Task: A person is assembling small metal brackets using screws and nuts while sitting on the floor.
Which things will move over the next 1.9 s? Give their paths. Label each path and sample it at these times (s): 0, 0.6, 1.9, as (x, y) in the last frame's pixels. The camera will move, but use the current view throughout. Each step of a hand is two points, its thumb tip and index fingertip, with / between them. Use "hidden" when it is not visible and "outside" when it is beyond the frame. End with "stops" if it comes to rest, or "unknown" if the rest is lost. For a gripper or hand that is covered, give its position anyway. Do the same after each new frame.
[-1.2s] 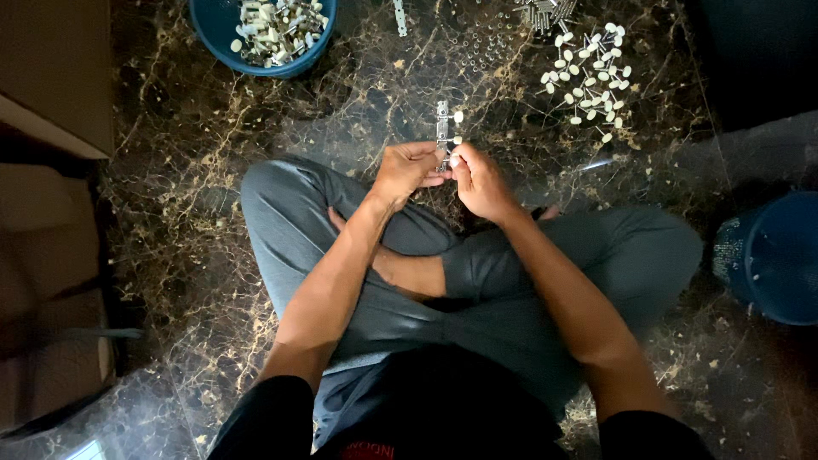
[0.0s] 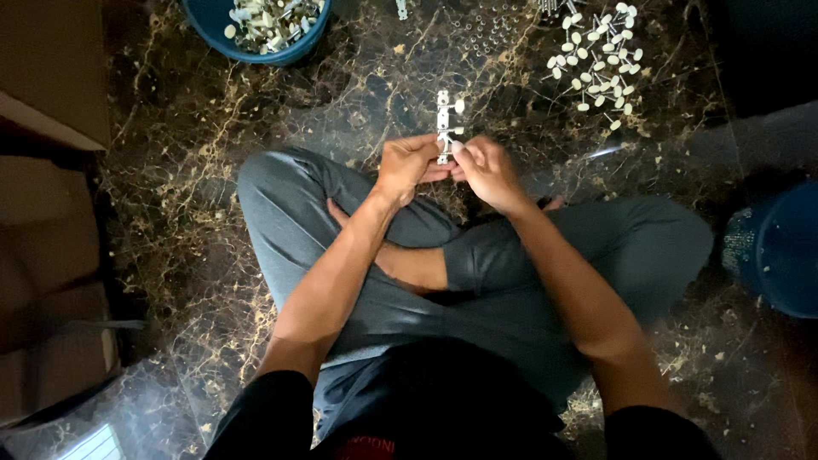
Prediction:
right hand: (457, 146)/(459, 157) (457, 147)/(451, 139) (461, 157)/(468, 165)

